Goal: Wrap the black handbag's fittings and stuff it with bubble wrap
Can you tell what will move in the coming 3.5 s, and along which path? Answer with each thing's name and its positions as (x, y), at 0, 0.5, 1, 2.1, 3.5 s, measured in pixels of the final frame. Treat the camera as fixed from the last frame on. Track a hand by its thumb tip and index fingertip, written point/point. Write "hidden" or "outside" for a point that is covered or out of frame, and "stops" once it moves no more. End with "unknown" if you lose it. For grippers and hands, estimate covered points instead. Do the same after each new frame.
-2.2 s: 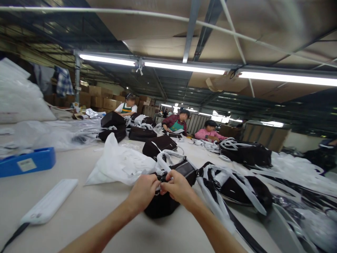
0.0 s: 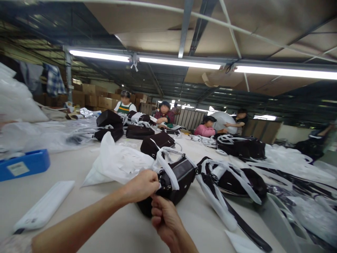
black handbag with white-wrapped handles: (168, 183) (167, 188) (166, 188) (164, 190) (164, 187)
left hand: (155, 187)/(155, 192) (153, 198)/(156, 197) (146, 201)/(154, 206) (148, 192)/(150, 203) (148, 193)/(145, 195)

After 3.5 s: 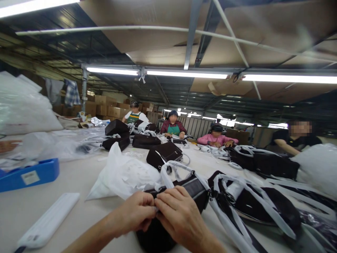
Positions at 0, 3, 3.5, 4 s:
black handbag with white-wrapped handles: (173, 205) (142, 147) stops
black handbag with white-wrapped handles: (255, 205) hidden hidden (225, 184)

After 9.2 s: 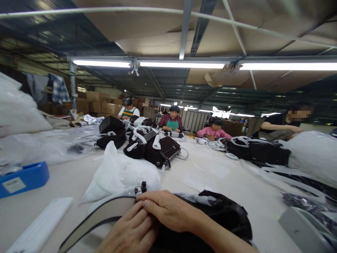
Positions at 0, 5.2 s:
black handbag with white-wrapped handles: (195, 225) (220, 237)

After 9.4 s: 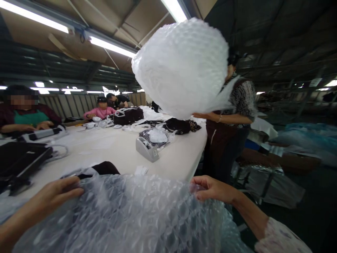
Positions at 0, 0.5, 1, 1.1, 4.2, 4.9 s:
bubble wrap sheet: (140, 214) (118, 213) (119, 211) (118, 210) (80, 168) (98, 172)

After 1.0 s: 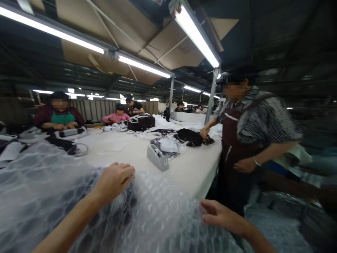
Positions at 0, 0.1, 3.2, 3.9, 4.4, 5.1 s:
bubble wrap sheet: (134, 211) (134, 210) (109, 164) (122, 170) (132, 175) (110, 159)
left hand: (131, 175)/(129, 180) (127, 174)/(125, 179) (132, 181)/(135, 152) outside/(65, 180) (55, 188)/(64, 150) (81, 165)/(82, 160)
right hand: (205, 223)/(199, 217) (195, 216)/(195, 216) unknown

